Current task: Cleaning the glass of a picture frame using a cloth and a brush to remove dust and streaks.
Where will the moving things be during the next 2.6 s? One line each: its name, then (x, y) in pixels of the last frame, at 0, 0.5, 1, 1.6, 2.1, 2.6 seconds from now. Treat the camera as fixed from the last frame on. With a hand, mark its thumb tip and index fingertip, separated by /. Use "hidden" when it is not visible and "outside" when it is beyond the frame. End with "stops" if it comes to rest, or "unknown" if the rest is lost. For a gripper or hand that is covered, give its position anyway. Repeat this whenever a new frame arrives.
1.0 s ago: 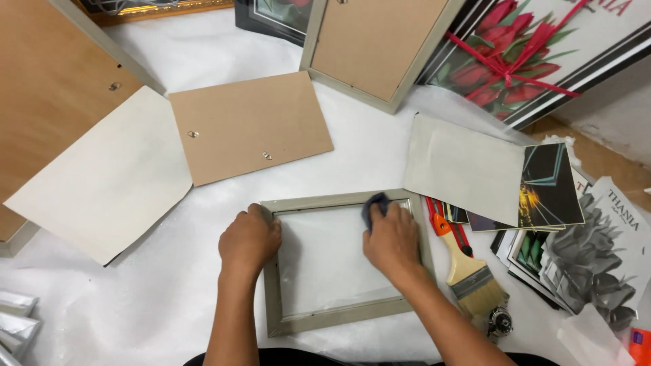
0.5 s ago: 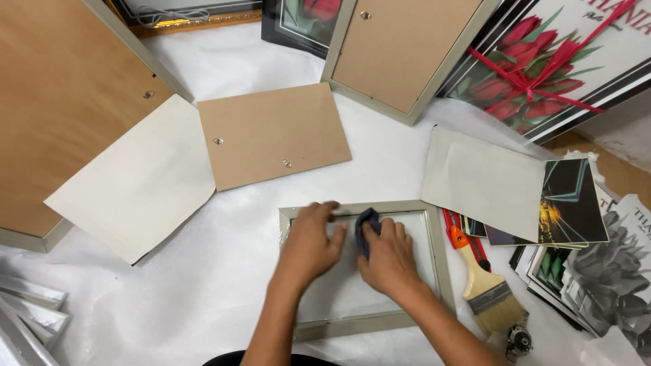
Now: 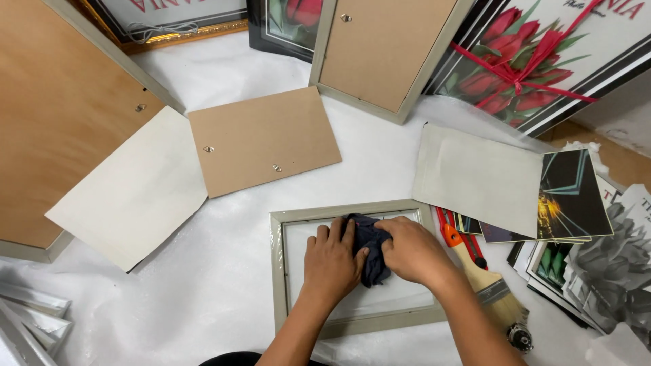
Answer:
dark blue cloth: (368, 247) (351, 239) (362, 254) (379, 249) (353, 236) (355, 257)
left hand: (366, 247)/(349, 223) (340, 246)/(332, 225) (351, 265)/(349, 246) (278, 218)/(269, 206) (271, 209)/(262, 198) (342, 256)/(344, 237)
right hand: (392, 243)/(377, 229) (366, 245)/(351, 225) (355, 241)/(342, 231) (357, 261)/(376, 226) (353, 264)/(340, 229) (368, 239)/(345, 220)

